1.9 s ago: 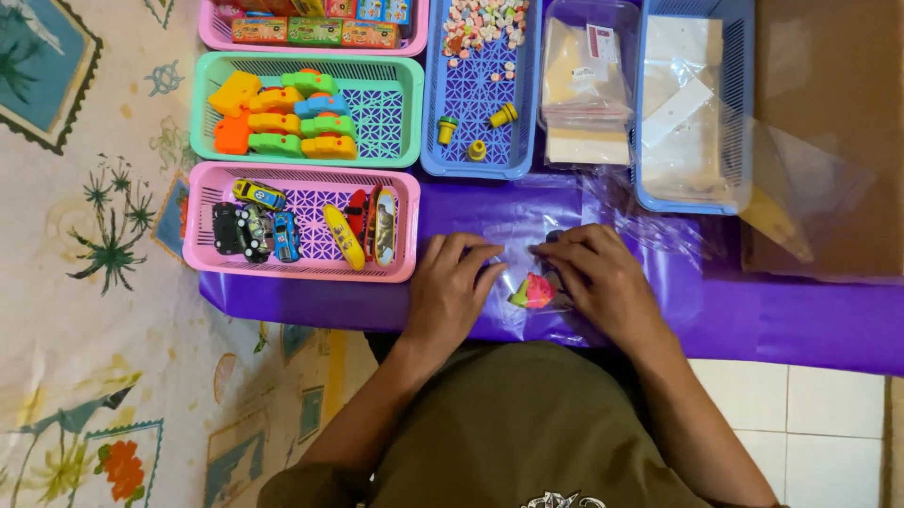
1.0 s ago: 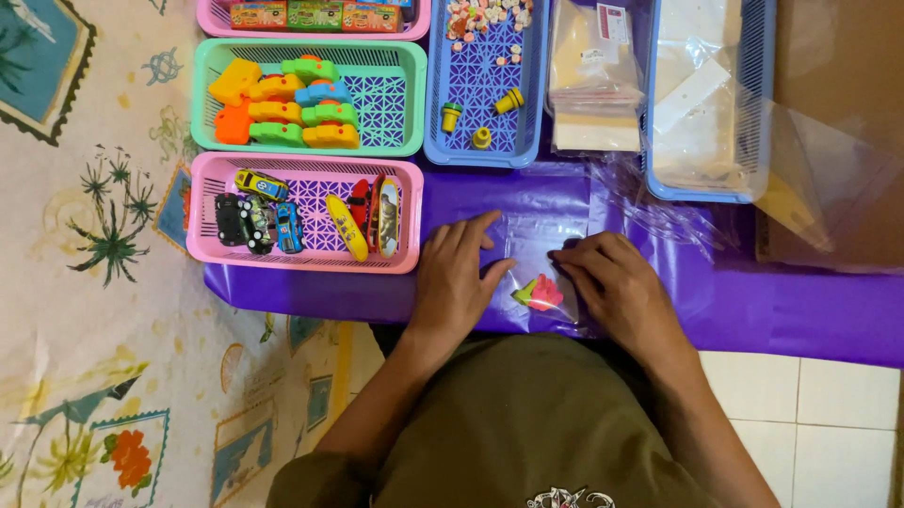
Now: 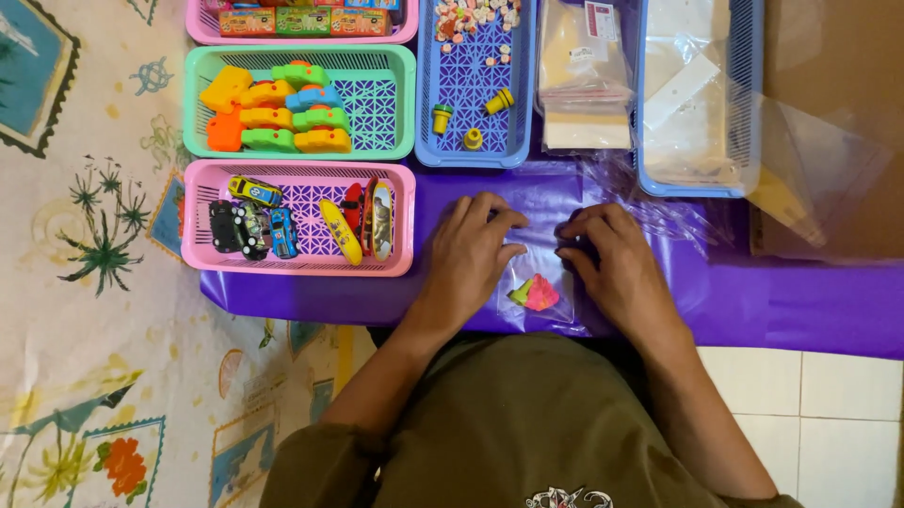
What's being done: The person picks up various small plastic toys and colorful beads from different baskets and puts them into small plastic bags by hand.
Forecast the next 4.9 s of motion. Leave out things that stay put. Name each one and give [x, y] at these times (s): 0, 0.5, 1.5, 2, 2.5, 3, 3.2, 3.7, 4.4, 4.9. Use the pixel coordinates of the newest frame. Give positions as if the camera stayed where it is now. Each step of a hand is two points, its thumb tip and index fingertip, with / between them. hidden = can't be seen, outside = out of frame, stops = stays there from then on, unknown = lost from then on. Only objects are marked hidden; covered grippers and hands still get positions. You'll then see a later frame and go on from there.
left hand: [520, 251]/[522, 221] [520, 251]/[519, 226] [506, 244]/[511, 237] stops
right hand: [558, 253]/[561, 230] [560, 255]/[559, 231] [589, 248]/[570, 225] [637, 225]/[652, 236] [730, 217]/[770, 206] [682, 215]/[698, 218] [733, 168]/[759, 201] [669, 210]/[693, 216] [747, 230]/[716, 223] [706, 175]/[695, 189]

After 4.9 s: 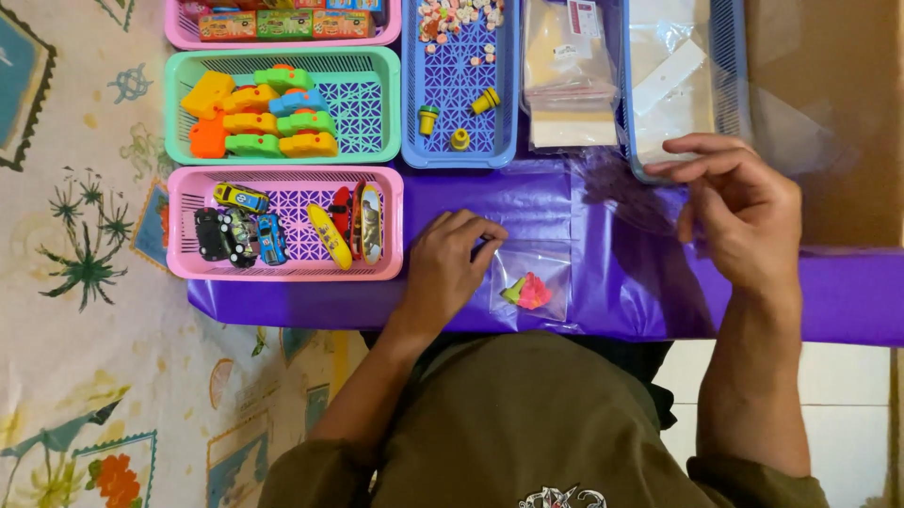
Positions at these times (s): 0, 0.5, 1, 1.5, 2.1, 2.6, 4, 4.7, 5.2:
left hand: [498, 241]/[500, 237] [499, 242]/[501, 238] [501, 243]/[503, 233] [505, 240]/[505, 231] [497, 237]/[505, 242] [496, 243]/[502, 245] [497, 250]/[493, 256] [493, 259]/[494, 254] [481, 261]/[505, 243]
right hand: [690, 172]/[680, 185] [592, 247]/[591, 215] [551, 245]/[549, 227] [557, 243]/[549, 231] [563, 246]/[554, 246] [565, 257]/[553, 254] [572, 260]/[561, 254] [601, 259]/[564, 250] [608, 257]/[576, 239]

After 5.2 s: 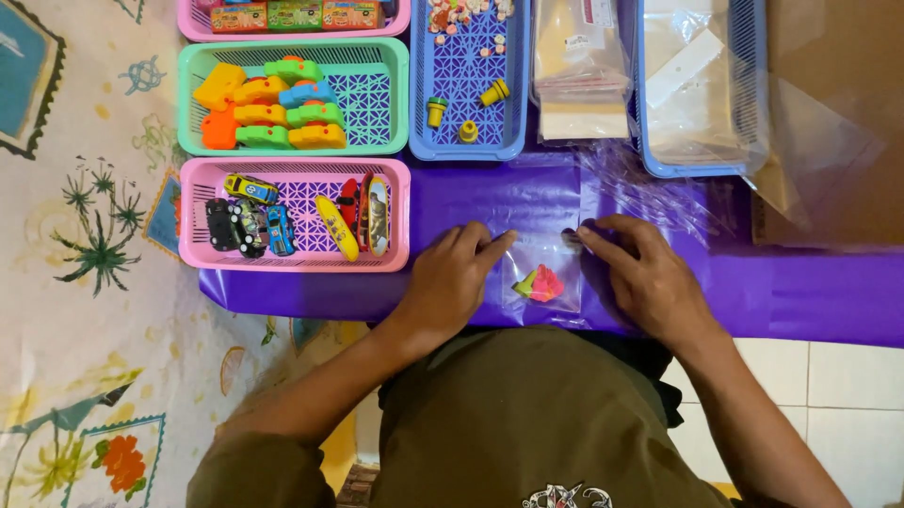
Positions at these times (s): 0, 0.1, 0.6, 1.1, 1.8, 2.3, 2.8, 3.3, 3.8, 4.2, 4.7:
clear bag with pink and green toy: [541, 279] [541, 278] [540, 278] [545, 280] [550, 270] [554, 247] [547, 260] [546, 270] [561, 269] [601, 270] [613, 257]
left hand: [486, 256]/[510, 238] [488, 255]/[515, 222] [500, 267]/[525, 247] [540, 251]/[545, 226] [537, 229]/[536, 209] [553, 259]/[547, 217] [527, 229]/[536, 217] [548, 247]/[544, 235] [571, 251]/[566, 240] [612, 257]/[603, 222] [619, 276]/[616, 234]
right hand: [616, 253]/[582, 234] [602, 255]/[569, 236] [618, 253]/[571, 248] [570, 246]/[567, 231] [566, 258]/[569, 234] [572, 255]/[572, 244] [571, 252]/[569, 241] [554, 250]/[560, 240] [571, 264]/[576, 248] [622, 263]/[624, 253] [635, 262]/[639, 245]

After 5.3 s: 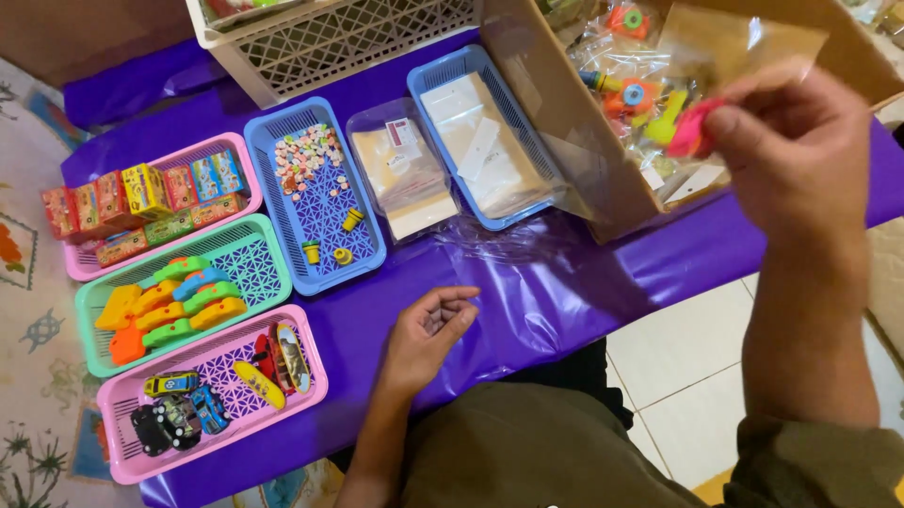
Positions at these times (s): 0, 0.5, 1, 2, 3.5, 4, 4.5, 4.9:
clear bag with pink and green toy: [684, 124] [631, 117] stops
empty small clear plastic bag: hidden hidden hidden [403, 198] [435, 336] [440, 335] [428, 327] [429, 325]
left hand: [472, 314]/[476, 294] [466, 312]/[472, 296] [428, 324]/[428, 305] [412, 338]/[411, 316] [424, 342]/[404, 308] [428, 339]/[405, 304] [414, 341]/[386, 300] [416, 340]/[383, 299]
right hand: [708, 119]/[724, 99] [662, 77]/[671, 68] [484, 211]/[466, 205] [420, 202]/[418, 195] [462, 326]/[458, 304] [458, 331]/[458, 318] [455, 334]/[453, 310] [464, 333]/[457, 292]

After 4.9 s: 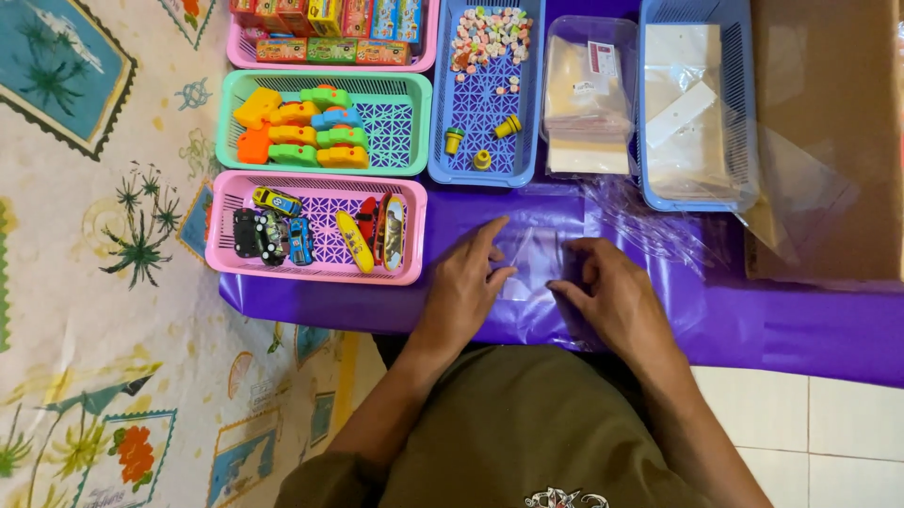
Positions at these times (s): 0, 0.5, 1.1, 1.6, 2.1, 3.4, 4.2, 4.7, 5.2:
left hand: [512, 272]/[508, 216] [512, 272]/[504, 215] [481, 221]/[485, 167] [384, 137]/[410, 91] [388, 134]/[431, 86] [398, 143]/[438, 101] [410, 140]/[448, 102] [402, 141]/[436, 108] [412, 135]/[433, 98]
right hand: [558, 289]/[572, 246] [554, 278]/[559, 249] [537, 174]/[536, 160] [501, 76]/[507, 89] [491, 67]/[495, 66] [520, 80]/[531, 93] [517, 59]/[514, 78] [448, 128]/[436, 112] [491, 56]/[495, 69]

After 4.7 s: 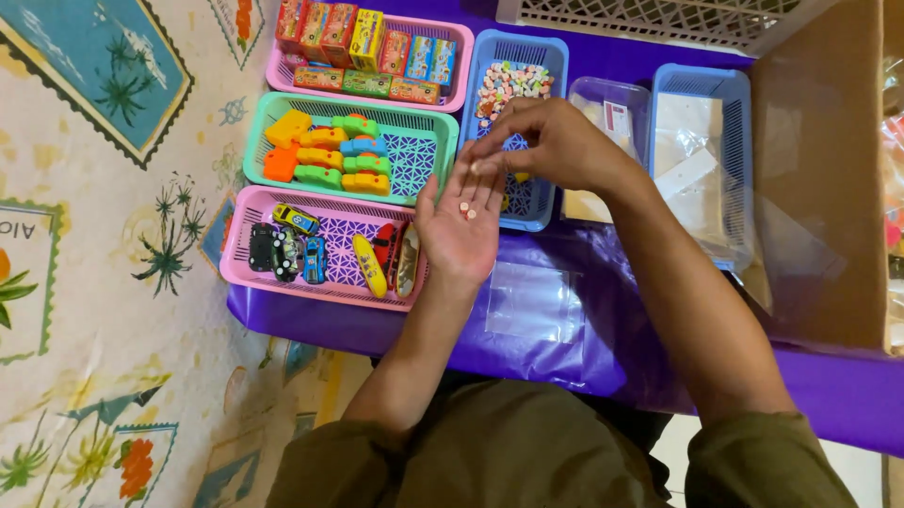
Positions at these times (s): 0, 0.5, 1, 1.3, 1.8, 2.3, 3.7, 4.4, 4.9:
handful of small colorful beads: [468, 210] [461, 207] [457, 201] [459, 205] [459, 204] [459, 206] [458, 195] stops
left hand: [434, 175]/[467, 147] [444, 171]/[465, 138] [429, 171]/[457, 140] [437, 172]/[464, 140] [438, 173]/[463, 142] [439, 176]/[462, 145] [452, 162]/[457, 131] [456, 169]/[458, 130] [444, 167]/[464, 129]
right hand: [481, 169]/[471, 153] [517, 104]/[519, 116] [482, 151]/[470, 132] [520, 70]/[516, 65] [513, 57]/[517, 56] [506, 58]/[499, 60] [520, 65]/[524, 78] [527, 75]/[517, 82] [520, 64]/[509, 58]

